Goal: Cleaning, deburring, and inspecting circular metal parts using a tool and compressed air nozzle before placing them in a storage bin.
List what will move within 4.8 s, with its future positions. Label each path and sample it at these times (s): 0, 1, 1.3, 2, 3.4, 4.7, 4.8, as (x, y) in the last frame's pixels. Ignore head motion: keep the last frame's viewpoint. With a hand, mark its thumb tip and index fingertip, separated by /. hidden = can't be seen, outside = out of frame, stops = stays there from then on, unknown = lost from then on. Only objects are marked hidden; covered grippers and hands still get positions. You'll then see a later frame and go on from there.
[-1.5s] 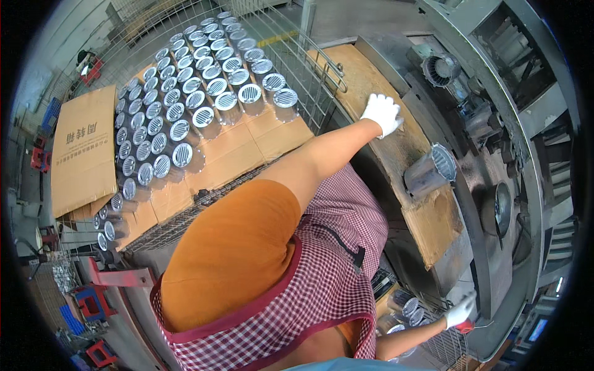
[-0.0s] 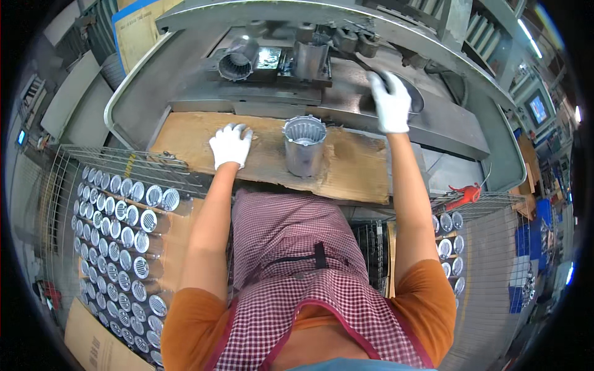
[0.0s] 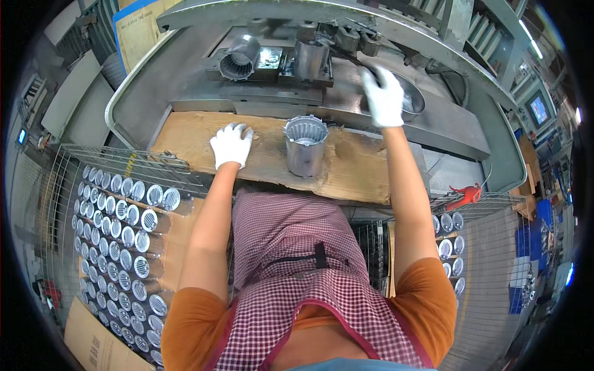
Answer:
finned cylindrical metal housing: (305, 146) (304, 144) (344, 182) (392, 300) hidden hidden hidden
finned cylindrical metal housing: (174, 199) (174, 199) (174, 199) (174, 199) (174, 199) (179, 251) (185, 243)
thin dark hand tool: (356, 61) (411, 110) (411, 110) (411, 110) (411, 110) (411, 110) hidden
left hand: (249, 132)/(241, 128) (311, 163)/(294, 146) (334, 205)/(330, 189) (315, 160)/(310, 136) (232, 192)/(228, 195) (178, 240)/(170, 233) (183, 236)/(175, 232)
right hand: (365, 73)/(367, 66) (414, 114)/(428, 107) (403, 170)/(409, 158) (392, 305)/(408, 295) (451, 169)/(457, 164) (455, 168)/(458, 169) (455, 167)/(458, 169)

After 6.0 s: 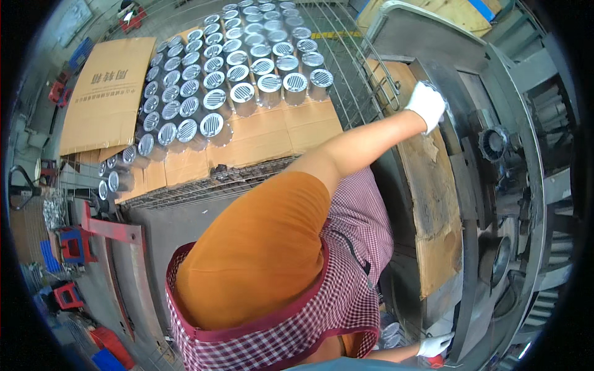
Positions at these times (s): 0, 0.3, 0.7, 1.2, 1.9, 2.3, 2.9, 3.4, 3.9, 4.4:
finned cylindrical metal housing: (438, 104) (423, 105) stops
left hand: (440, 115)/(435, 110) (459, 160)/(463, 146) (450, 165)/(454, 145) (440, 162)/(436, 154) (429, 148)/(435, 133) (439, 147)/(448, 129) (431, 145)/(437, 130) (437, 144)/(446, 128) (442, 144)/(452, 127) (440, 147)/(453, 129)
right hand: (453, 335)/(453, 336) (453, 335)/(454, 336) (454, 337)/(454, 338) (452, 333)/(451, 336) (447, 327)/(438, 330) stops

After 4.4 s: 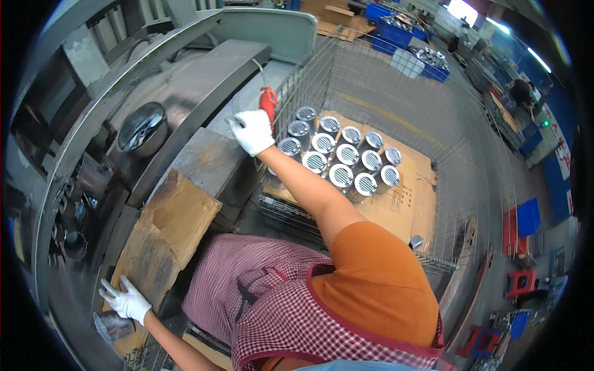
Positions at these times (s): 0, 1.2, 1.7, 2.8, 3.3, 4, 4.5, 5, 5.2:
finned cylindrical metal housing: (95, 176) (95, 176) (95, 176) (95, 176) (102, 191) (140, 253) stops
finned cylindrical metal housing: (72, 245) (72, 245) (72, 245) (72, 245) (72, 245) (65, 243) (72, 201) (76, 210) (76, 210)
left hand: (118, 278)/(99, 279) (127, 273)/(111, 274) (129, 272)/(112, 274) (135, 271)/(125, 272) (124, 270)/(117, 271) (75, 242)/(74, 248) (78, 217)/(70, 216) (95, 299)/(105, 314) (104, 303)/(109, 310)
right hand: (228, 123)/(238, 127) (242, 111)/(246, 111) (242, 111)/(247, 111) (125, 168)/(124, 163) (87, 196)/(95, 179) (114, 224)/(118, 211) (95, 214)/(103, 199) (97, 207)/(104, 195) (109, 202)/(115, 189)

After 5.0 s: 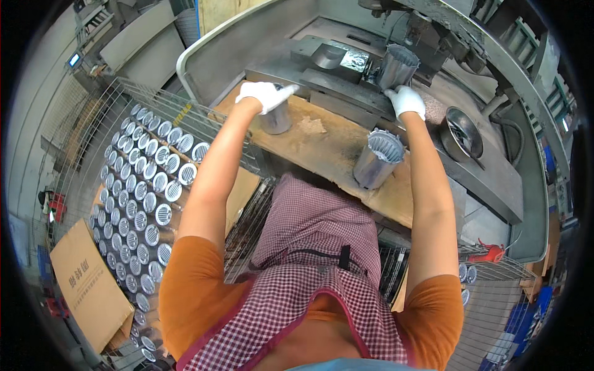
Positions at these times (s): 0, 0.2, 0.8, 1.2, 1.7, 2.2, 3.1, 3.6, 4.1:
finned cylindrical metal housing: (379, 159) (379, 159) (379, 159) (379, 159) (378, 158) (410, 181) (402, 182) (401, 176) (370, 157)
finned cylindrical metal housing: (274, 113) (271, 114) (317, 50) (321, 50) (326, 55) stops
red compressed air gun: (491, 253) (491, 253) (491, 253) (491, 253) (494, 247) (421, 227) (414, 224) (425, 219) (518, 240)
left hand: (293, 88)/(270, 94) (288, 97)/(275, 100) (317, 45)/(314, 50) (338, 64)/(321, 59) (380, 160)/(371, 121) (408, 196)/(420, 170) (395, 199)/(408, 170) (396, 195)/(406, 165) (362, 151)/(360, 121)
right hand: (386, 90)/(395, 95) (403, 110)/(410, 112) (479, 215)/(480, 220) (480, 217)/(479, 223) (490, 237)/(496, 241) (405, 228)/(403, 229) (401, 225)/(402, 224) (404, 226)/(410, 217) (508, 229)/(508, 233)

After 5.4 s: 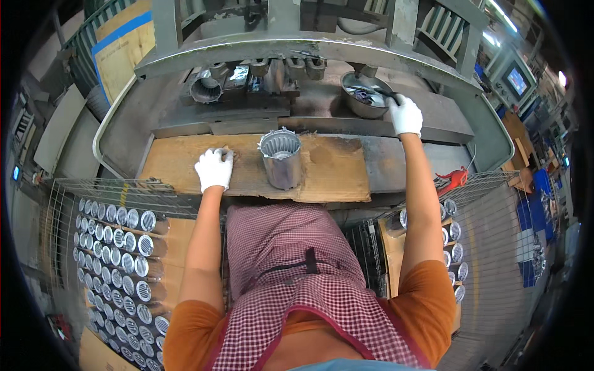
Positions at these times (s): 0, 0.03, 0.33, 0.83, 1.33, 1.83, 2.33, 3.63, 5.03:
finned cylindrical metal housing: (281, 159) (281, 159) (281, 159) (281, 159) (281, 159) (315, 192) (373, 247) hidden hidden
finned cylindrical metal housing: (162, 324) (162, 324) (162, 324) (162, 324) (162, 324) (162, 324) (162, 324) (162, 324) (178, 242)
thin dark hand tool: (385, 93) (385, 93) (372, 93) (308, 51) (373, 89) (383, 106) stops
left hand: (231, 152)/(223, 153) (231, 153)/(223, 153) (230, 153)/(223, 154) (230, 152)/(225, 153) (258, 157)/(238, 132) (300, 208)/(300, 198) (323, 214)/(319, 173) (298, 207)/(294, 190) (195, 241)/(157, 229)
right hand: (388, 101)/(391, 100) (387, 101)/(390, 100) (377, 100)/(379, 95) (313, 54)/(319, 53) (377, 89)/(381, 89) (376, 161)/(388, 146) (395, 252)/(379, 243) (444, 180)/(449, 170) (435, 160)/(440, 161)

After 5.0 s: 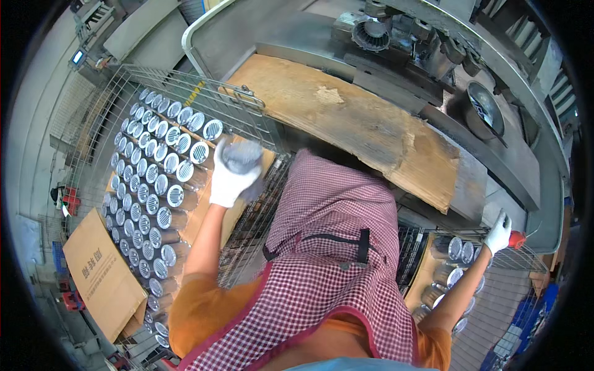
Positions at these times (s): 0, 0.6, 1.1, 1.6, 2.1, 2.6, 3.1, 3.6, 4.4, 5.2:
finned cylindrical metal housing: (243, 163) (303, 73) (307, 79) (307, 84) (307, 89) (308, 94) (304, 78) stops
red compressed air gun: (516, 239) (516, 239) (526, 239) (446, 273) (429, 271) (440, 246) (419, 247) (410, 252) (460, 329) (518, 241)
left hand: (256, 169)/(221, 141) (319, 78)/(268, 60) (291, 65)/(264, 57) unknown
right hand: (503, 211)/(504, 215) (501, 211)/(503, 216) (523, 232)/(524, 232) (432, 287)/(433, 282) (417, 293)/(417, 282) (427, 254)/(433, 258) (401, 258)/(402, 251) (387, 264)/(397, 249) (446, 332)/(438, 319) (513, 231)/(519, 242)

